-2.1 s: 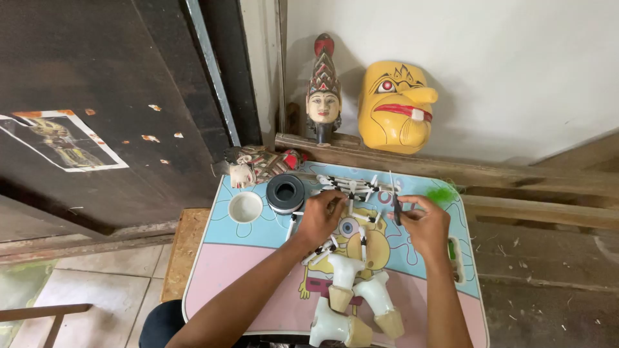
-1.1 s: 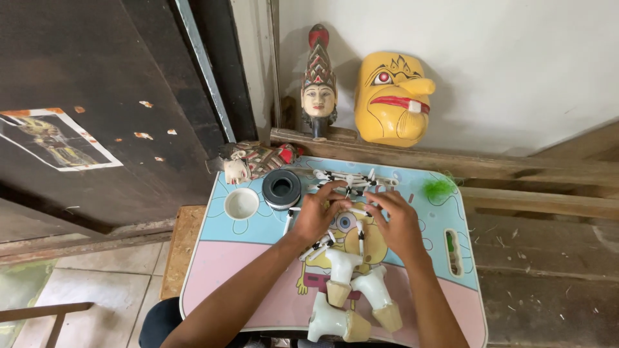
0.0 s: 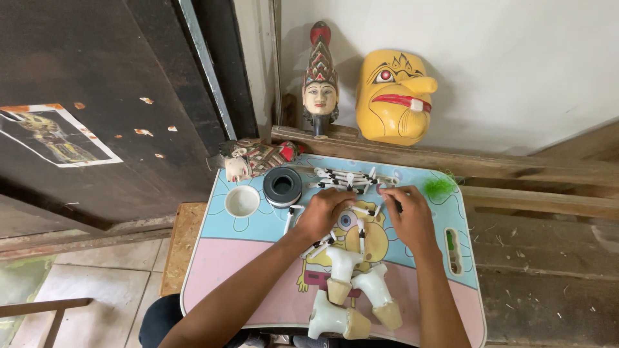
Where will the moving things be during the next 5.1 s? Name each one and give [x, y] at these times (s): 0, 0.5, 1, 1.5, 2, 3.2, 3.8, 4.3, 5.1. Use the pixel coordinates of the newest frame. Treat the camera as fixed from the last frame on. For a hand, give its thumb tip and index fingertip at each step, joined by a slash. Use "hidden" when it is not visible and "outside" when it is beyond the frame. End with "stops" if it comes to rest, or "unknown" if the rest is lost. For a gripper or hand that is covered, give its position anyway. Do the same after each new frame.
left hand: [356, 201]/[359, 196] [355, 202]/[360, 199] [354, 202]/[358, 199] [353, 202]/[357, 199] [353, 202]/[358, 199] [354, 199]/[357, 194] [354, 204]/[349, 171] [357, 208]/[358, 176] [354, 199]/[359, 194]
right hand: [387, 195]/[383, 193] [387, 195]/[383, 192] [374, 200]/[371, 198] [397, 188]/[390, 180] [405, 198]/[394, 180] [398, 198]/[391, 183] [358, 207]/[353, 196] [362, 205]/[356, 203] [361, 206]/[360, 194]

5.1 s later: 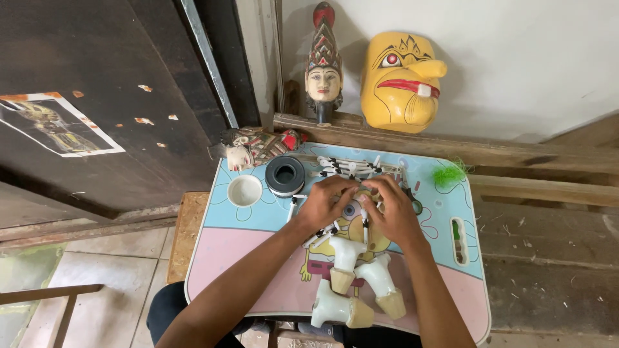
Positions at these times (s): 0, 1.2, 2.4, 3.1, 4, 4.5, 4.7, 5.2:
white wooden puppet torso: [344, 259] [342, 268] [364, 246] [365, 252] stops
white wooden puppet torso: [381, 283] [387, 301] [390, 285] stops
white wooden puppet torso: [339, 308] [332, 303] [338, 280] stops
jointed white puppet arm with black bands: [322, 234] [322, 234] [319, 232] [331, 231] [340, 232] [346, 228] stops
jointed white puppet arm with black bands: [366, 222] [366, 222] [366, 222] [366, 222] [385, 207] [373, 206] [361, 210] hidden
left hand: [356, 189]/[361, 184] [353, 186]/[356, 182] [345, 176]/[350, 173] [341, 174]/[344, 172] [323, 230]/[326, 230] [342, 201]/[345, 198] [341, 179]/[345, 173] [345, 183]/[349, 181]
right hand: [363, 196]/[362, 184] [338, 319]/[333, 259] [374, 229]/[369, 229] [338, 241]/[330, 232] [392, 214]/[385, 205] [374, 210]/[369, 204] [359, 213]/[354, 202] [360, 212]/[357, 209]

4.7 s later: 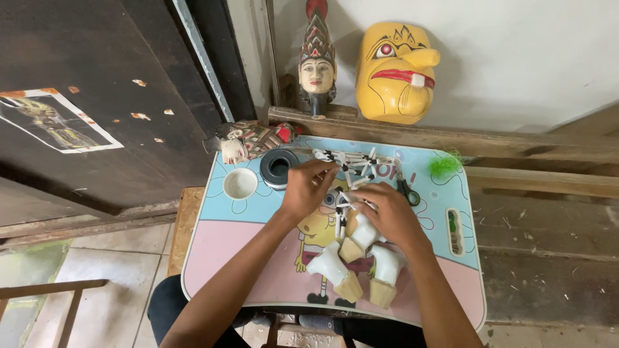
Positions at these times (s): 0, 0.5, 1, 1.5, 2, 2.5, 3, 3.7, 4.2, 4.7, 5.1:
left hand: [334, 170]/[339, 165] [339, 175]/[342, 172] [332, 167]/[335, 167] [334, 169]/[338, 166] [333, 168]/[337, 166] [330, 167]/[332, 166] [335, 176]/[339, 170] [334, 181]/[333, 176] [338, 181]/[336, 180] [329, 173]/[330, 170] [327, 169]/[329, 168]
right hand: [352, 204]/[348, 193] [354, 204]/[351, 200] [356, 211]/[361, 211] [353, 206]/[347, 202] [326, 219]/[325, 214] [325, 210]/[332, 211] [344, 199]/[343, 195] [356, 190]/[355, 188] [380, 178]/[381, 177] [398, 172]/[399, 172] [399, 171]/[399, 172]

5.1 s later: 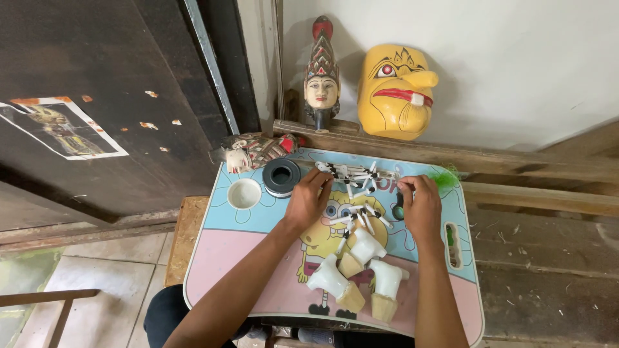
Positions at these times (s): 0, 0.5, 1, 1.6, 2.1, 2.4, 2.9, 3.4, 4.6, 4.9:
black-handled scissors: [399, 203] [399, 203] [399, 203] [399, 203] [402, 200] [405, 191] [351, 204] [344, 202] [343, 202] [348, 194]
right hand: [401, 183]/[401, 185] [403, 181]/[403, 183] [403, 183]/[404, 184] [406, 185]/[406, 183] [401, 214]/[408, 194] [408, 202]/[414, 184] [354, 209]/[350, 183] [345, 207]/[347, 177] [342, 216]/[341, 192] [342, 208]/[348, 180]

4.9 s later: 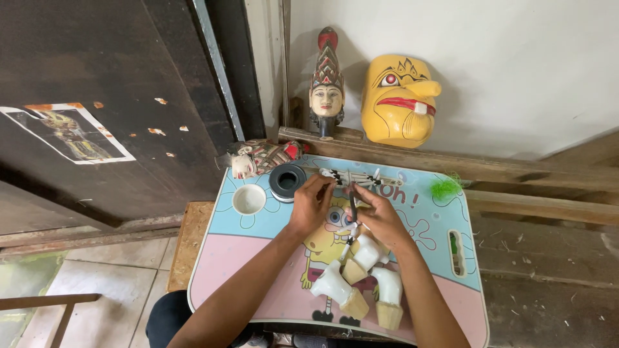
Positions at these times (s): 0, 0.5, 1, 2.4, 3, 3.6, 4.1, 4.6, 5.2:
black-handled scissors: [352, 200] [373, 190] [369, 196] [427, 191] [440, 195] [434, 197] [375, 212] [359, 211] [356, 212]
left hand: [333, 183]/[335, 183] [340, 190]/[345, 189] [346, 197]/[353, 197] [340, 191]/[345, 189] [339, 191]/[341, 190] [337, 188]/[339, 187] [339, 189]/[341, 187] [342, 190]/[344, 189] [344, 192]/[346, 191]
right hand: [345, 215]/[352, 187] [357, 198]/[369, 185] [353, 202]/[362, 194] [414, 198]/[419, 193] [427, 202]/[432, 197] [422, 204]/[427, 199] [366, 213]/[362, 184] [343, 217]/[349, 186] [342, 218]/[340, 206]

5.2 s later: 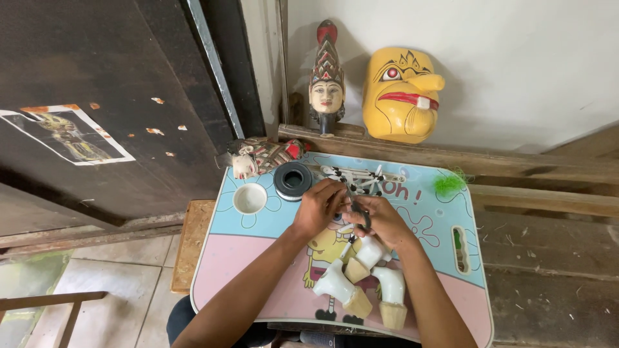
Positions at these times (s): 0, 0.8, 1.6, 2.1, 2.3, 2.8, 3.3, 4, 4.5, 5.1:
black-handled scissors: [358, 210] [359, 209] [360, 209] [360, 210] [360, 210] [360, 210] [359, 210] [363, 209] [369, 200] [364, 200]
left hand: [345, 190]/[347, 189] [343, 190]/[345, 187] [343, 188]/[345, 187] [343, 189]/[345, 188] [343, 190]/[345, 188] [342, 188]/[344, 187] [343, 188]/[345, 187] [341, 189]/[342, 189] [352, 204]/[346, 175] [365, 225]/[352, 173]
right hand: [343, 217]/[341, 203] [342, 219]/[343, 211] [344, 215]/[344, 212] [343, 217]/[343, 211] [342, 219]/[343, 212] [343, 216]/[345, 211] [342, 218]/[341, 207] [343, 216]/[344, 207] [350, 213]/[364, 176] [345, 210]/[359, 181]

